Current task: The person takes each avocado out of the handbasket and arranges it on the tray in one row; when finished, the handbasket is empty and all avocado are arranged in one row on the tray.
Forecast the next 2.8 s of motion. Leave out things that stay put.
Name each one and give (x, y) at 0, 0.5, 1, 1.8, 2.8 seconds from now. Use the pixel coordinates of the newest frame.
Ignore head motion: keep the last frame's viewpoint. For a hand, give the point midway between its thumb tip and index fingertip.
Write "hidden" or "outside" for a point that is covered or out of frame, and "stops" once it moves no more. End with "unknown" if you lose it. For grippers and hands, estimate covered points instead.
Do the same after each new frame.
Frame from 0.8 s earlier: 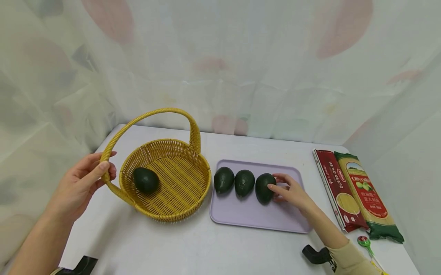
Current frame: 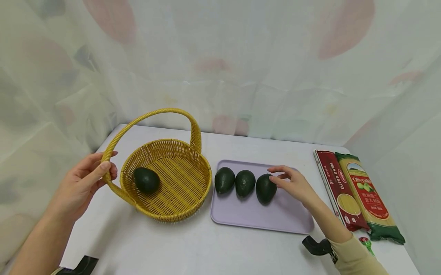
right hand: (265, 175) (249, 172) (228, 170) (187, 167) unknown

